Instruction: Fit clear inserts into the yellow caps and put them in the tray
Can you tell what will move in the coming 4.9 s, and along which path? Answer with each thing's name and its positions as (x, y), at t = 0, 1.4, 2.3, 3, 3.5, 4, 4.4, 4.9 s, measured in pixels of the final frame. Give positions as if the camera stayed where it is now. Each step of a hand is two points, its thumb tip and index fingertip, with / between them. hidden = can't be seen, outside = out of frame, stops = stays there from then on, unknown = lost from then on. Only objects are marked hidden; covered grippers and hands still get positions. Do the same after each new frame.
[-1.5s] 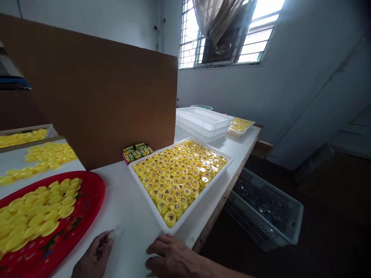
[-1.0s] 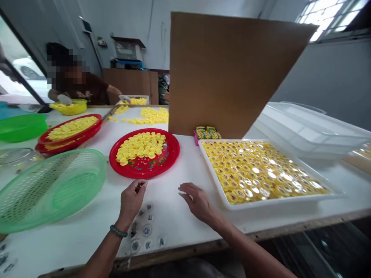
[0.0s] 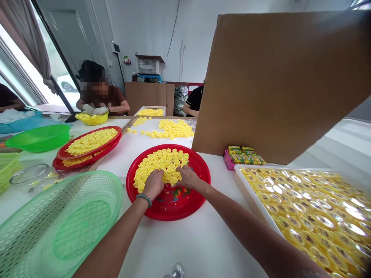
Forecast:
bunch of yellow caps: (171, 177) (174, 180) (172, 183) (172, 184) (173, 187) (174, 188) stops
left hand: (161, 182)/(164, 173) (168, 189)/(168, 172) (167, 196)/(164, 176) (166, 195)/(167, 175) (166, 193)/(169, 176) (166, 199)/(169, 177) (170, 200)/(169, 179) (171, 200)/(170, 179)
right hand: (174, 186)/(176, 171) (180, 195)/(180, 174) (181, 197)/(176, 173) (179, 200)/(174, 176) (179, 199)/(175, 177) (176, 198)/(174, 178) (180, 201)/(175, 180) (175, 208)/(175, 179)

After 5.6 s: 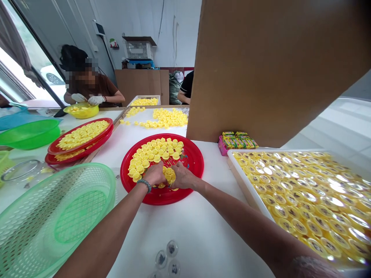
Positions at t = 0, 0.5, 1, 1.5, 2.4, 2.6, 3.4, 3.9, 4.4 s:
bunch of yellow caps: (169, 175) (170, 174) (172, 169) (209, 208) (205, 207) stops
yellow cap: hidden hidden hidden hidden (192, 225) (187, 229) (177, 235) (178, 234) (203, 264)
left hand: (167, 184)/(164, 169) (168, 182)/(164, 167) (171, 179)/(166, 163) (207, 221)/(201, 199) (197, 233)/(196, 210) (190, 236)/(194, 213) (166, 255)/(170, 239) (175, 246)/(179, 227) (216, 273)/(216, 257)
right hand: (170, 190)/(171, 172) (171, 188)/(173, 172) (175, 185)/(175, 166) (215, 231)/(209, 205) (226, 233)/(219, 222) (212, 238)/(207, 227) outside outside outside

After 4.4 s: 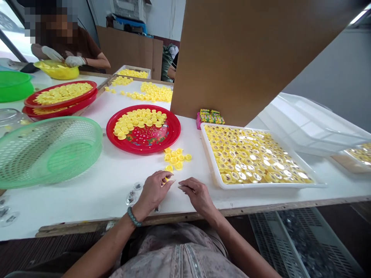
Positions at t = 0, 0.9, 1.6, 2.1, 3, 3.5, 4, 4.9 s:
yellow cap: (166, 180) (164, 179) (174, 187) (177, 188) (176, 190) (186, 185) (196, 181) (196, 181)
clear printed insert: (181, 187) (181, 184) (188, 189) (183, 188) (176, 189) (186, 185) (195, 181) hidden
left hand: (173, 181)/(175, 176) (169, 181)/(166, 171) (170, 189)/(178, 184) (174, 189)/(177, 187) (180, 185)/(175, 185) (161, 176)/(160, 176) (154, 165)/(155, 166) (180, 175)/(180, 176)
right hand: (181, 187)/(179, 186) (178, 190)/(176, 181) (183, 195)/(184, 186) (184, 190)/(179, 183) (178, 187)/(177, 189) (181, 187)/(181, 184) (155, 187)/(151, 187) (185, 184)/(185, 185)

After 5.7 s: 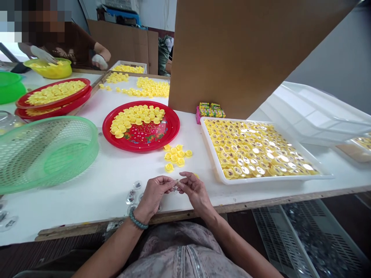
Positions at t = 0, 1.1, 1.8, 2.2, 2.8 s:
yellow cap: (169, 168) (171, 171) (173, 174) (173, 178) (183, 173)
clear printed insert: (177, 185) (189, 180) (173, 172) (173, 176) hidden
left hand: (176, 181)/(175, 183) (170, 171)/(175, 165) (170, 176)/(175, 165) (173, 174)/(173, 167) (166, 163)/(166, 157)
right hand: (180, 184)/(179, 175) (186, 185)/(186, 178) (175, 175)/(170, 174) (175, 177)/(173, 178) (180, 186)/(178, 181)

